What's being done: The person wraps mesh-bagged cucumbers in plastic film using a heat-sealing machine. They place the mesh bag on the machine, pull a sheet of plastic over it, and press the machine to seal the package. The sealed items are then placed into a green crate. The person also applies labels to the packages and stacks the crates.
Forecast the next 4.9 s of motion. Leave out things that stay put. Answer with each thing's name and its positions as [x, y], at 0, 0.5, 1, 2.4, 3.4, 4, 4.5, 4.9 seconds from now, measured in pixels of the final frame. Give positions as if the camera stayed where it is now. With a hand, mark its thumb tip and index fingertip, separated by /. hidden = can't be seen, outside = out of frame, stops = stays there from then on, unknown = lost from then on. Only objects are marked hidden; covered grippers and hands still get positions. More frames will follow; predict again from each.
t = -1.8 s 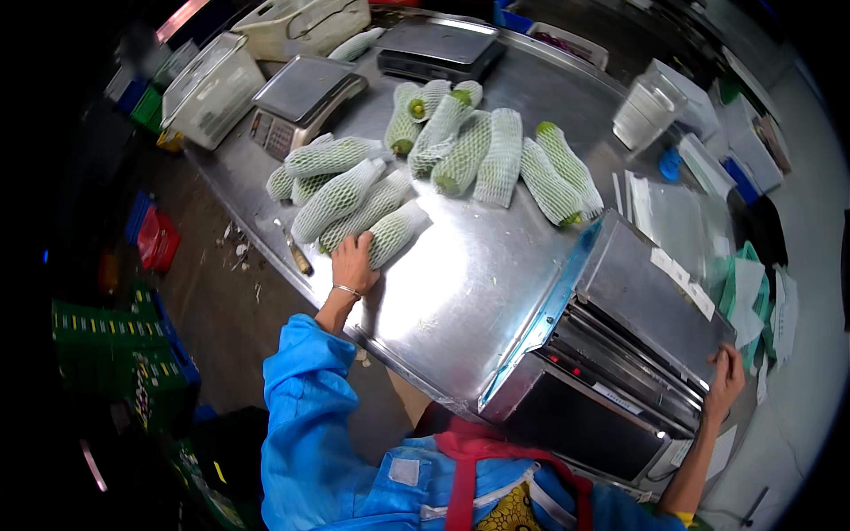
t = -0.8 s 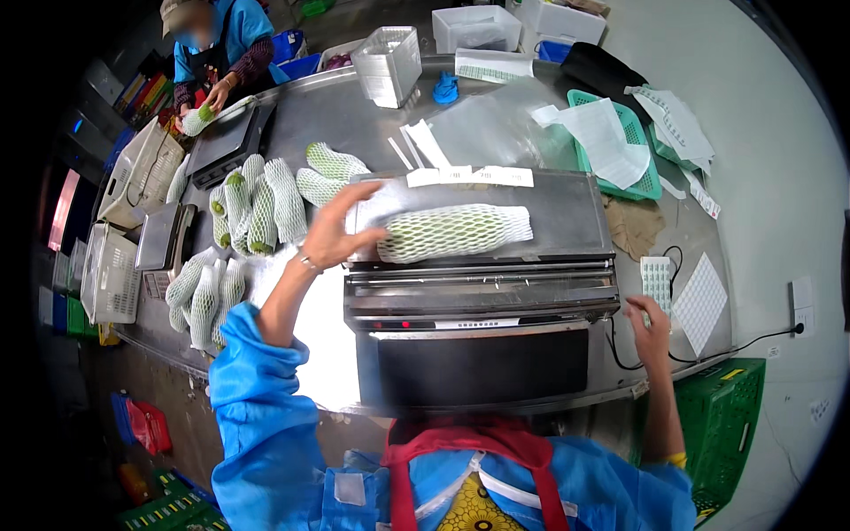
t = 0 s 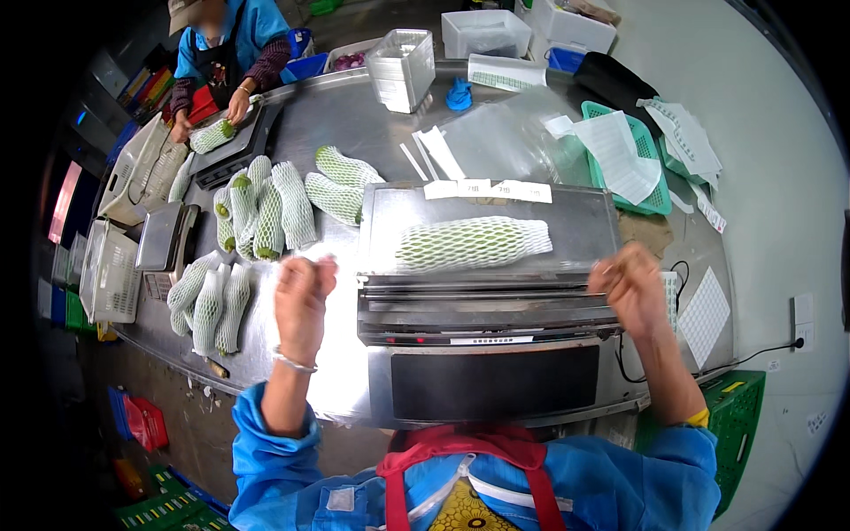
cucumber in white foam mesh: [473, 243] [467, 243] [494, 403] [499, 480] [467, 446] [173, 294] [153, 251] [146, 261]
clear plastic film sheet: [465, 281] [467, 230] [506, 386] hidden hidden hidden hidden hidden
left hand: [313, 262]/[318, 265] [389, 260]/[416, 216] [418, 402]/[421, 393] [478, 487]/[521, 452] [414, 452]/[444, 419] [175, 303]/[185, 294] [168, 239]/[150, 252] [178, 234]/[153, 221]
right hand: [619, 250]/[612, 254] [548, 240]/[518, 209] [565, 391]/[551, 390] [479, 450]/[466, 435] [465, 416]/[457, 427] [383, 389]/[380, 387] [299, 374]/[312, 372] [292, 372]/[308, 370]

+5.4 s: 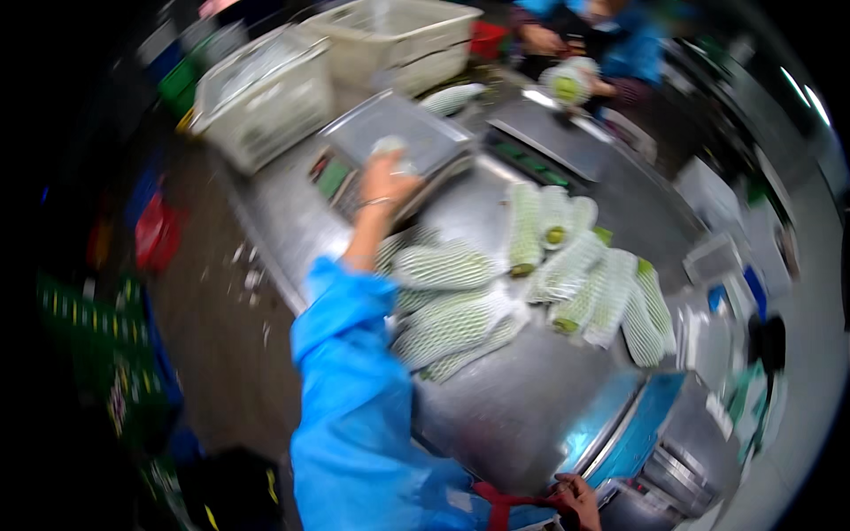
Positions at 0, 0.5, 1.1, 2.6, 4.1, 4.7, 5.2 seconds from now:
cucumber in white foam mesh: [390, 154] [699, 500] outside hidden hidden hidden hidden
large cucumber in white foam mesh: hidden hidden hidden [683, 327] [697, 444] stops
clear plastic film sheet: hidden hidden hidden [661, 482] [662, 468] [712, 443] [689, 436]
left hand: [414, 180]/[405, 153] [613, 522]/[670, 487] [721, 474]/[723, 464] [682, 336]/[681, 309] [641, 452]/[652, 455] [708, 415]/[720, 409] [678, 452]/[700, 414]
right hand: [561, 486]/[559, 477] [665, 502]/[661, 473] outside [701, 523]/[702, 520] [707, 485]/[701, 486] [743, 464]/[749, 453] [700, 474]/[719, 444]

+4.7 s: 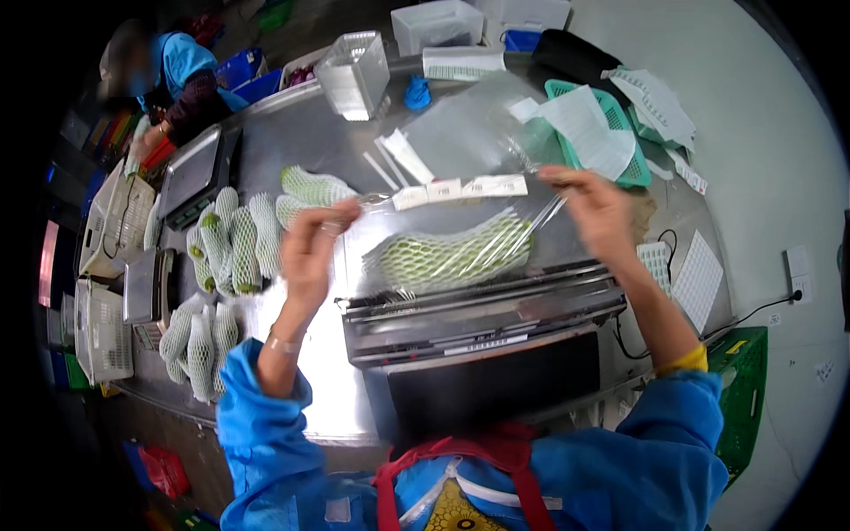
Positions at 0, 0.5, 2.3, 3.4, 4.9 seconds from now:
large cucumber in white foam mesh: [452, 255] [451, 257] [476, 427] [501, 466] [674, 430]
clear plastic film sheet: [454, 239] [451, 250] [484, 401] hidden hidden
left hand: [340, 244]/[346, 223] [397, 295]/[391, 234] [426, 398]/[416, 410] [487, 442]/[504, 437] [685, 435]/[683, 379]
right hand: [573, 206]/[560, 188] [527, 271]/[511, 218] [531, 418]/[515, 411] [529, 465]/[523, 446] [687, 440]/[674, 416]

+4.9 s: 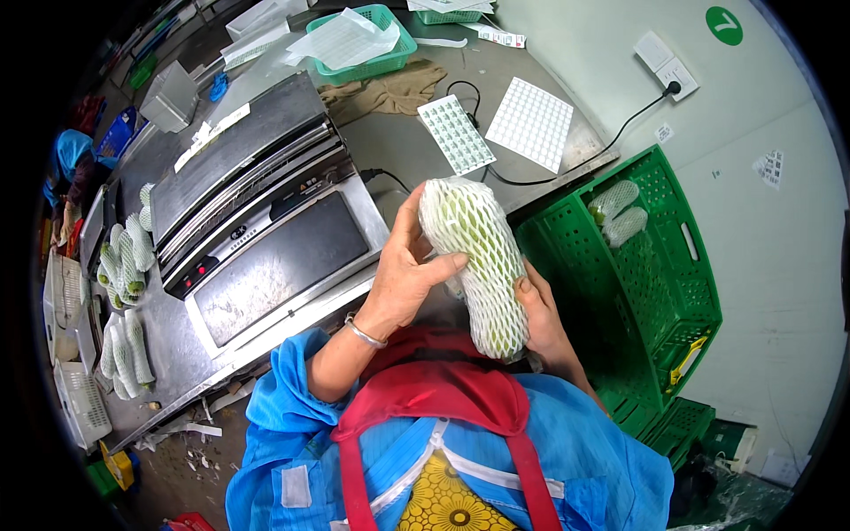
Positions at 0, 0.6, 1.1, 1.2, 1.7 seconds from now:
large cucumber in white foam mesh: [475, 265] [503, 262] [627, 271] [663, 270] [619, 231]
left hand: [465, 259]/[433, 189] [484, 249]/[462, 186] [515, 248]/[516, 216] [476, 242]/[475, 223] [339, 279]/[336, 266]
right hand: [518, 280]/[497, 255] [548, 258]/[488, 272] [662, 283]/[620, 272] [683, 283]/[655, 275] [646, 248]/[641, 257]

